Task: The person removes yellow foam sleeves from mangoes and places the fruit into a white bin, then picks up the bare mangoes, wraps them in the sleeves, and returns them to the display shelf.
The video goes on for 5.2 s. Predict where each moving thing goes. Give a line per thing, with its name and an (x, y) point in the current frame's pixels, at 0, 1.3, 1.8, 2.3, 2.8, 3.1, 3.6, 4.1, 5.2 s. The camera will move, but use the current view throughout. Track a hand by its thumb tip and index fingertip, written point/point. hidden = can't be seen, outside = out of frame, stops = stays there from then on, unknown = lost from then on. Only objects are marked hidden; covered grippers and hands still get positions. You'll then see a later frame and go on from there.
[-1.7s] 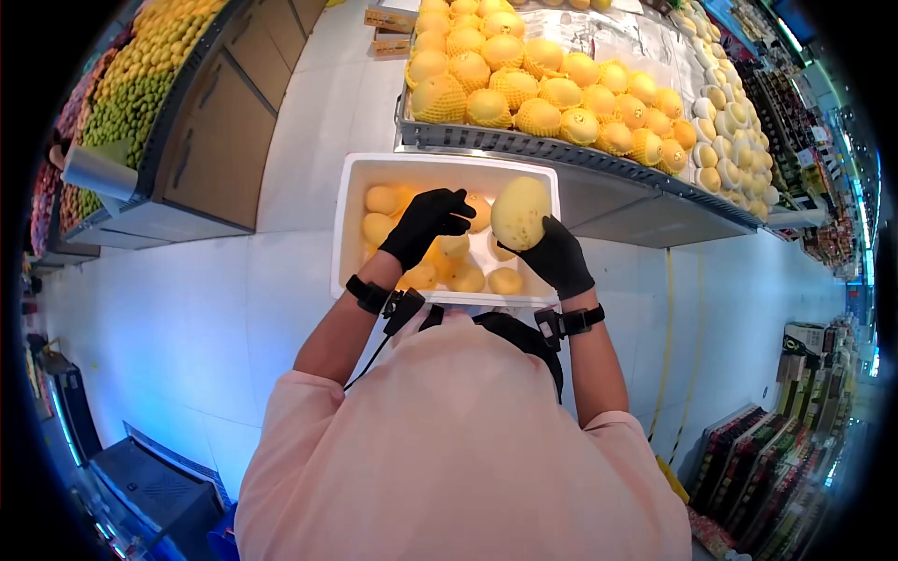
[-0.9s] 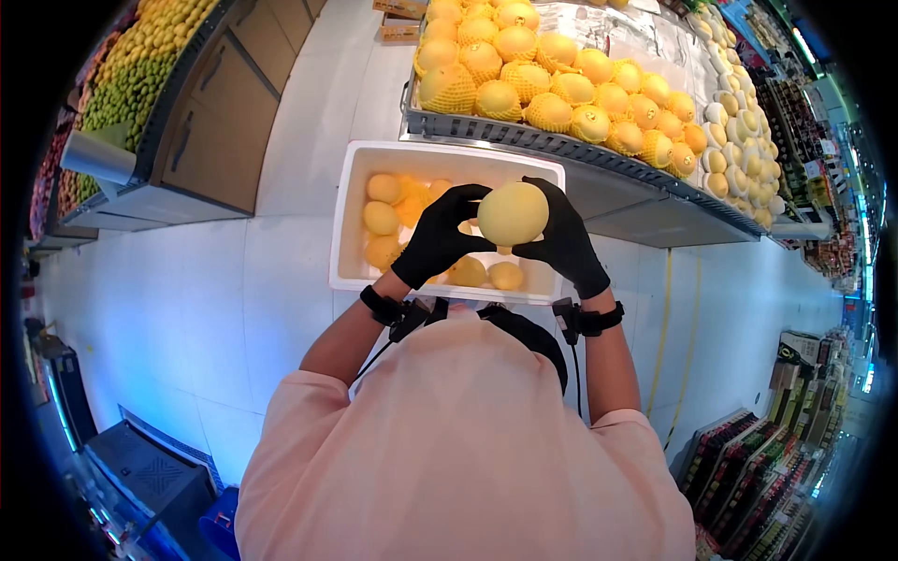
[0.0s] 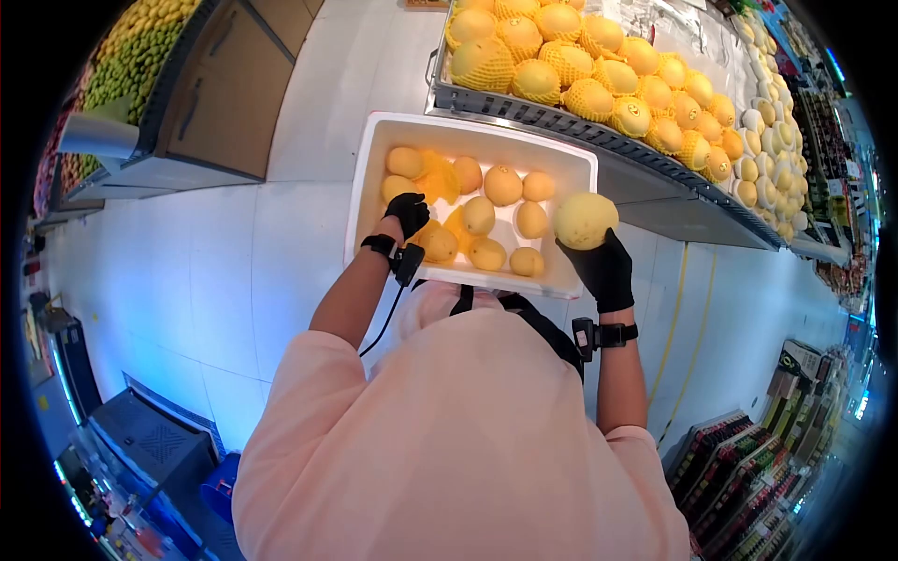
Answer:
pale yellow speckled mango: (585, 220) (605, 207) (603, 194) (625, 188) (635, 191) (627, 192) (616, 200) (621, 207) (610, 199)
yellow foam net sleeve: hidden (480, 177) (563, 156) (600, 165) (607, 177) (604, 180) (604, 194) (612, 203) (597, 195)
left hand: (419, 195)/(420, 199) (475, 189)/(472, 182) (559, 201)/(563, 177) (599, 209)/(615, 173) (611, 185)/(586, 131) (616, 203)/(597, 151) (607, 219)/(587, 149) (620, 246)/(609, 176) (615, 235)/(599, 167)
right hand: (583, 235)/(578, 214) (612, 222)/(597, 199) (629, 203)/(597, 183) (632, 196)/(619, 178) (648, 206)/(622, 179) (632, 209)/(617, 183) (614, 226)/(617, 187) (625, 234)/(630, 194) (623, 216)/(615, 191)

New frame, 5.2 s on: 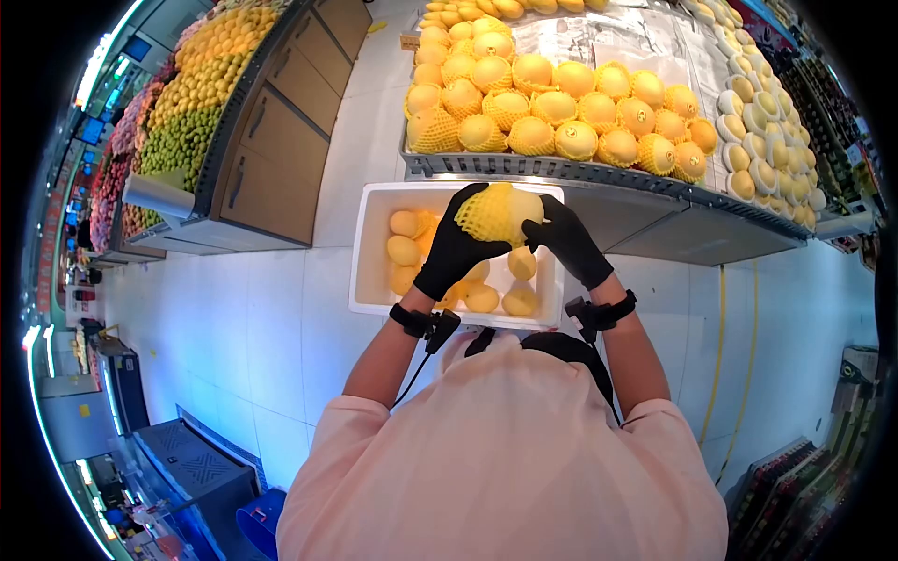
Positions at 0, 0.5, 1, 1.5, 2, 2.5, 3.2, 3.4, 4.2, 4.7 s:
pale yellow speckled mango: (505, 215) (513, 217) (506, 229) (513, 233) (528, 178) (545, 24) (517, 29) (519, 35) stops
yellow foam net sleeve: (491, 215) (488, 222) (483, 231) (505, 236) (519, 182) (540, 28) (517, 34) (521, 41) stops
left hand: (511, 245)/(487, 190) (497, 242)/(487, 193) (464, 209)/(497, 206) (485, 221)/(490, 211) (482, 187)/(490, 179) (453, 212)/(466, 207) (429, 217)/(445, 216) (429, 218)/(444, 217) (425, 215)/(428, 227) (424, 221)/(425, 237)
right hand: (522, 227)/(522, 208) (506, 260)/(514, 196) (498, 266)/(518, 196) (506, 245)/(518, 203) (532, 184)/(535, 152) (534, 22)/(552, 11) (502, 29)/(516, 17) (504, 33)/(517, 23) (532, 18)/(539, 19) (600, 86)/(606, 100)

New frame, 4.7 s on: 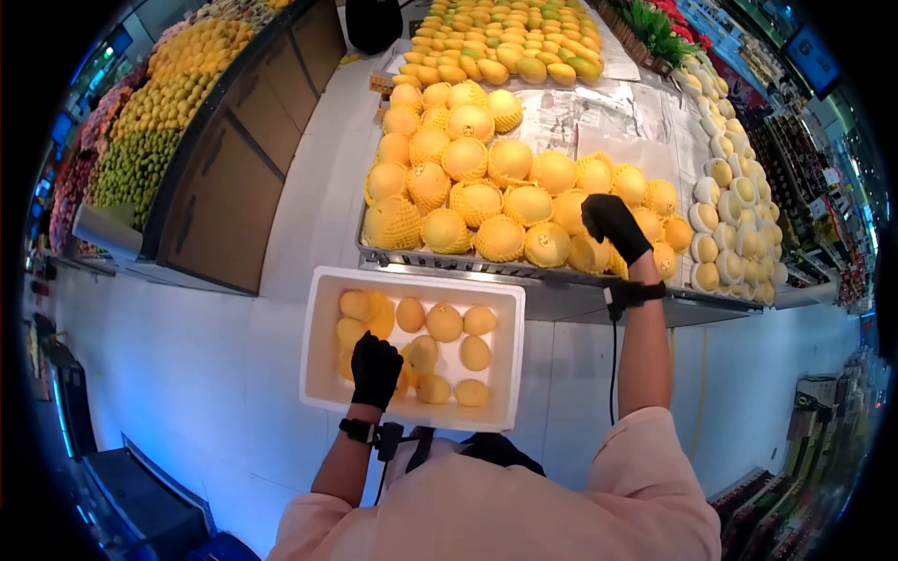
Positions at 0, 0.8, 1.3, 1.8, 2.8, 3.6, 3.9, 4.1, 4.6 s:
orange-yellow mango: (410, 314) (410, 314) (410, 314) (410, 313) (417, 319) (486, 353) (498, 359) (490, 352) (450, 368)
left hand: (382, 339)/(382, 356) (371, 380)/(370, 377) (379, 345)/(383, 342) (416, 315)/(393, 312) (410, 326)/(419, 305) (476, 372)/(457, 315) (434, 356)/(439, 331) (477, 387)/(459, 342) (479, 400)/(456, 357)
right hand: (590, 204)/(593, 221) (530, 363)/(525, 370) (510, 373)/(506, 372) (507, 372)/(501, 373) (485, 366)/(481, 365) (499, 364)/(496, 327) (513, 374)/(504, 334) (496, 362)/(504, 321) (511, 365)/(506, 338)

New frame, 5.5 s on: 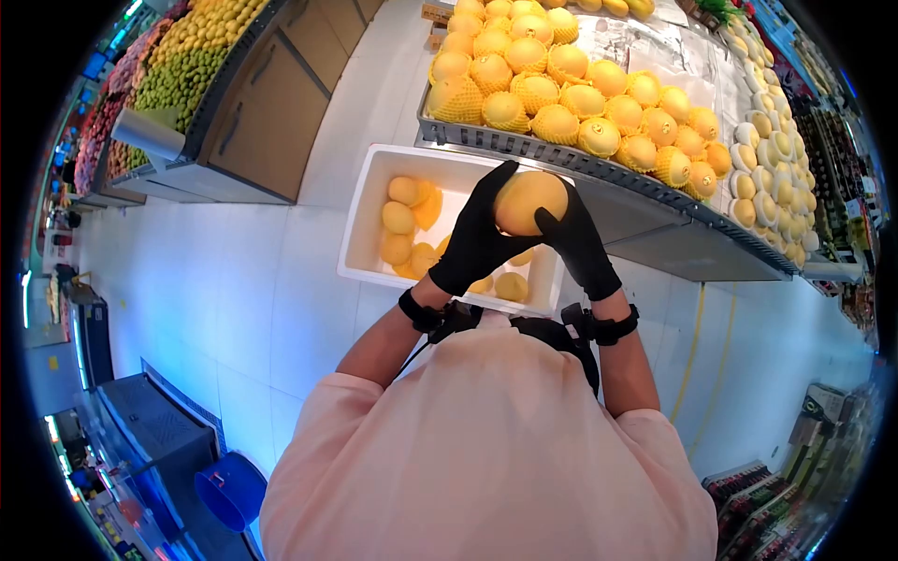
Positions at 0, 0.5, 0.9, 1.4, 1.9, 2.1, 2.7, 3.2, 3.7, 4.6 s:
orange-yellow mango: (532, 203) (563, 209) (575, 221) (585, 237) (586, 263) (586, 263) (564, 237) (573, 249) (575, 234) (592, 207)
yellow foam net sleeve: (428, 205) (428, 205) (428, 205) (428, 205) (428, 205) (430, 199) (436, 208) (441, 206) (465, 195) (510, 180)
left hand: (540, 241)/(510, 167) (450, 226)/(458, 222) (405, 236)/(408, 230) (416, 206)/(421, 210) (437, 219)/(437, 210) (438, 219)/(435, 212) (434, 217)/(432, 208) (443, 228)/(438, 217) (453, 204)/(454, 180) (476, 195)/(488, 180)
right hand: (534, 212)/(546, 181) (566, 221)/(562, 203) (554, 252)/(575, 219) (558, 256)/(583, 230) (556, 274)/(584, 260) (557, 272)/(584, 259) (543, 242)/(565, 233) (557, 253)/(574, 245) (592, 238)/(571, 225) (586, 225)/(606, 195)

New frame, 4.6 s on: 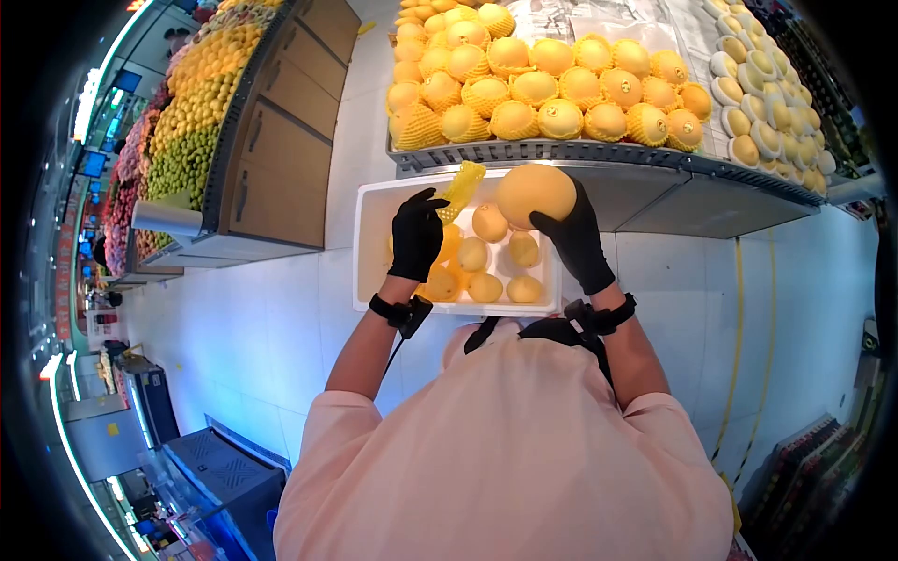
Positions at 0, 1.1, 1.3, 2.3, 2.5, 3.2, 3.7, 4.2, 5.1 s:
orange-yellow mango: (535, 196) (528, 198) (525, 209) (477, 194) (478, 197) (483, 226) (487, 230) (653, 301) (704, 303)
yellow foam net sleeve: (460, 192) (516, 191) (518, 206) (459, 219) (464, 223) (462, 235) (486, 247) (635, 304) (694, 305)
left hand: (434, 215)/(441, 198) (511, 249)/(522, 218) (490, 206)/(479, 170) (473, 223)/(474, 179) (490, 240)/(471, 189) (444, 268)/(436, 194) (498, 280)/(500, 234) (636, 333)/(640, 277) (682, 294)/(680, 287)
right hand: (530, 216)/(548, 179) (530, 219)/(529, 193) (536, 230)/(532, 201) (532, 214)/(538, 172) (488, 259)/(488, 193) (458, 257)/(500, 200) (501, 288)/(535, 214) (646, 335)/(660, 265) (712, 322)/(715, 274)

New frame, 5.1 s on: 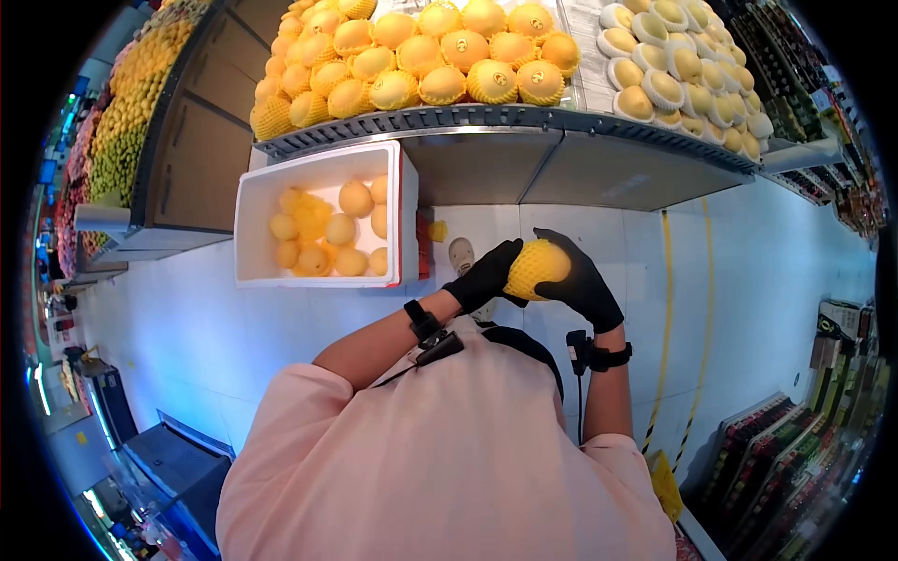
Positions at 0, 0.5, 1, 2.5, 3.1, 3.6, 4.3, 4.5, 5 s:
pale yellow speckled mango: (356, 6) (356, 6) (356, 6) (356, 6) (356, 6) (356, 6) (356, 6) (356, 6) (327, 5)
yellow foam net sleeve: (358, 11) (358, 11) (358, 11) (358, 11) (358, 11) (358, 11) (358, 11) (358, 11) (331, 8)
orange-yellow mango: (539, 268) (452, 131) (368, 5) (351, 7) (354, 9) (351, 14) (359, 17) stops
yellow foam net sleeve: (528, 271) (440, 137) (360, 14) (347, 12) (356, 15) (348, 19) (364, 25) stops
left hand: (519, 258)/(525, 252) (420, 120)/(452, 125) (341, 127)/(355, 122) (328, 144)/(338, 138) (324, 152)/(333, 147) (325, 159)/(333, 152) (322, 166)/(330, 160) (323, 166)/(331, 159) (322, 175)/(330, 169)
right hand: (534, 289)/(542, 233) (447, 151)/(447, 99) (376, 22)/outside (350, 19)/(345, 2) outside (342, 17)/(348, 3) outside outside (335, 9)/outside

